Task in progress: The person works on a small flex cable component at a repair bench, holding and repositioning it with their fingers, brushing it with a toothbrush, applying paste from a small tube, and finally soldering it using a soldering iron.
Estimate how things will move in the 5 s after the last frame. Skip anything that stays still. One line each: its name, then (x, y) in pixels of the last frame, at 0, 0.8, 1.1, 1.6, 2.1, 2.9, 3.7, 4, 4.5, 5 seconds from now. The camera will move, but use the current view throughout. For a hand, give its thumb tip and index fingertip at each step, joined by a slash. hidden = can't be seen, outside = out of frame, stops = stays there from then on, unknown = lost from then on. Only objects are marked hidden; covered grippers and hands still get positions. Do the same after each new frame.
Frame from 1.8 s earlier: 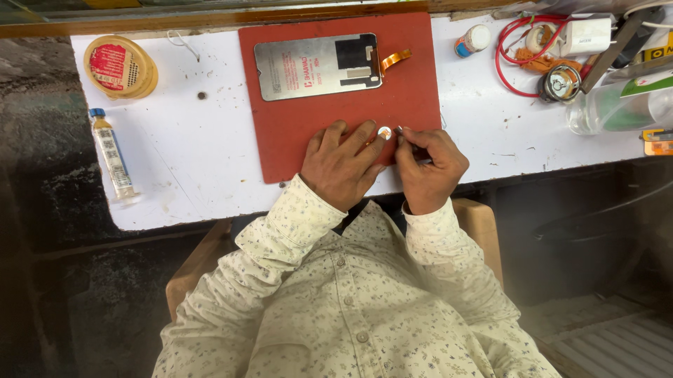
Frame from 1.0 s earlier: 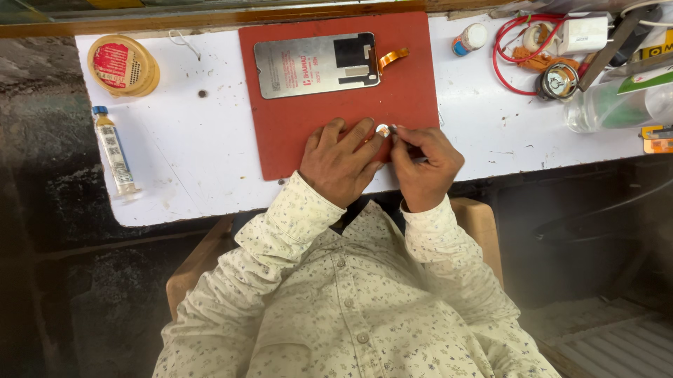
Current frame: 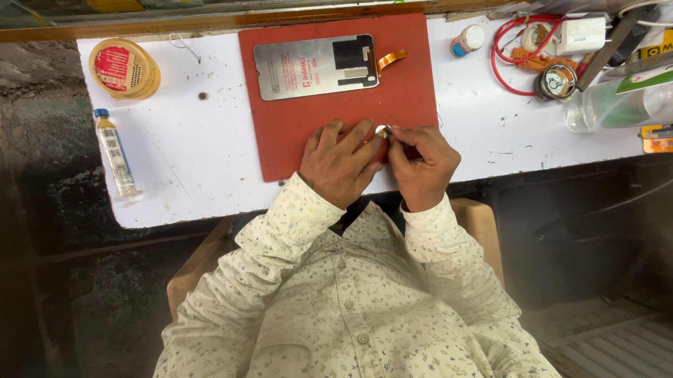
small orange flex cable: (380, 133) (379, 134) (380, 134) (387, 142) (392, 147) (395, 153) (387, 154) stops
small metal blade: (388, 129) (389, 128) (403, 122) (465, 103) (462, 116) stops
purple and white toothbrush: hidden hidden hidden hidden hidden hidden hidden hidden (404, 284) (410, 186)
left hand: (378, 165)/(379, 133) (378, 166)/(379, 133) (378, 168)/(379, 134) (374, 165)/(388, 141) (381, 170)/(392, 150) (385, 178)/(393, 157) (378, 179)/(388, 156) (375, 178)/(386, 154) stops
right hand: (398, 132)/(399, 128) (397, 133)/(397, 127) (410, 129)/(412, 124) (477, 116)/(488, 113) (620, 162)/(631, 162) outside unknown

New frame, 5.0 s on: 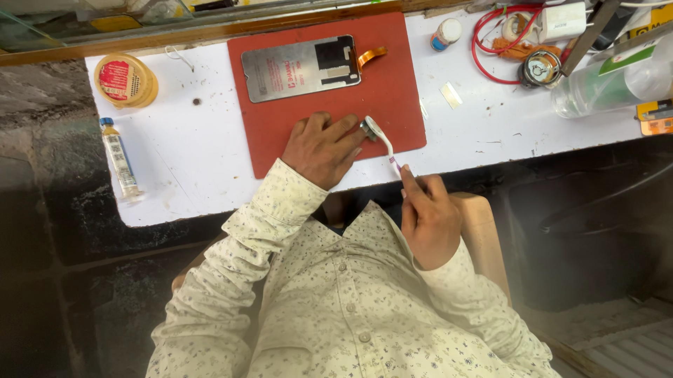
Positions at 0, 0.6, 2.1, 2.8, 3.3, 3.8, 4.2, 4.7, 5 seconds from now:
small orange flex cable: (364, 129) (363, 127) (347, 137) (361, 140) (358, 127) (359, 126) (358, 126) (358, 126) (356, 133)
small round silver disc: (367, 122) (367, 122) (365, 126) hidden hidden hidden hidden hidden (491, 104)
purple and white toothbrush: (393, 161) (389, 149) (355, 96) (513, 72) (524, 70) stops
left hand: (355, 152)/(364, 128) (353, 150)/(364, 129) (351, 145)/(338, 135) (359, 139)/(350, 135) (358, 123)/(354, 120) (357, 127)/(352, 125) (357, 126)/(351, 125) (357, 125)/(352, 126) (356, 133)/(346, 132)
right hand: (407, 190)/(401, 166) (406, 189)/(397, 160) (362, 130)/(376, 118) (489, 105)/(500, 106) (490, 105)/(500, 100) (490, 106)/(501, 100) (492, 106)/(501, 100) (494, 105)/(503, 101) (510, 103)/(510, 86)

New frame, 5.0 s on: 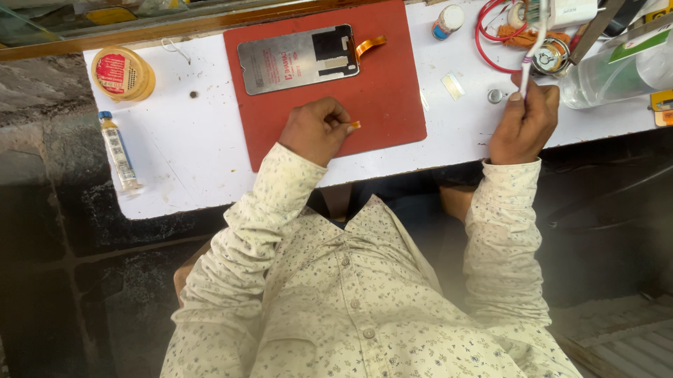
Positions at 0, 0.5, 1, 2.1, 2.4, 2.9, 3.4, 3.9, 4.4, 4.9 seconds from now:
small orange flex cable: (353, 126) (346, 127) (341, 128) (337, 130) (335, 129) (335, 129) (336, 128) (341, 129) stops
purple and white toothbrush: (527, 60) (483, 64) (474, 73) stops
clear spray bottle with green label: (625, 69) (625, 69) (625, 69) (625, 69) (656, 61) outside outside (632, 109) stops
left hand: (353, 126)/(343, 125) (343, 131)/(339, 126) (337, 136)/(335, 123) (328, 137)/(332, 121) (328, 136)/(332, 120) (326, 136)/(331, 120) (327, 135)/(330, 120) (331, 139)/(333, 131) (231, 128)/(212, 123) (153, 162)/(140, 165)
right hand: (515, 94)/(516, 77) (483, 97)/(496, 80) (524, 97)/(529, 93) (615, 213)/(645, 212) (589, 68)/outside (651, 96)/outside (664, 96)/outside (646, 109)/(653, 110) (551, 132)/(556, 126) (461, 162)/(464, 161)

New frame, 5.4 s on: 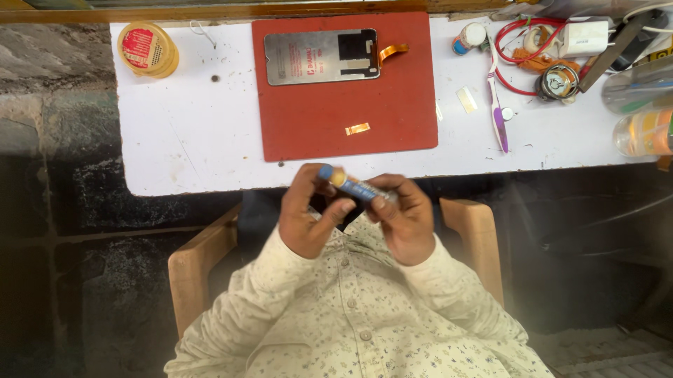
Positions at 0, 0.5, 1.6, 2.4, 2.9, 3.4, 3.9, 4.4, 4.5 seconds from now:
flux paste syringe tube: (357, 188) (388, 187) (417, 156) (405, 132) (400, 131) (400, 131) (397, 131) (388, 130) (382, 129)
left hand: (348, 200)/(340, 171) (345, 192)/(350, 174) (322, 134)/(325, 150) (333, 153)/(348, 132) stops
right hand: (378, 202)/(374, 183) (413, 192)/(408, 178) (448, 159)/(446, 156) (435, 129)/(436, 132) (430, 129)/(431, 131) (429, 128)/(430, 131) (426, 126)/(428, 130) (412, 123)/(417, 126) (403, 122)/(411, 124)

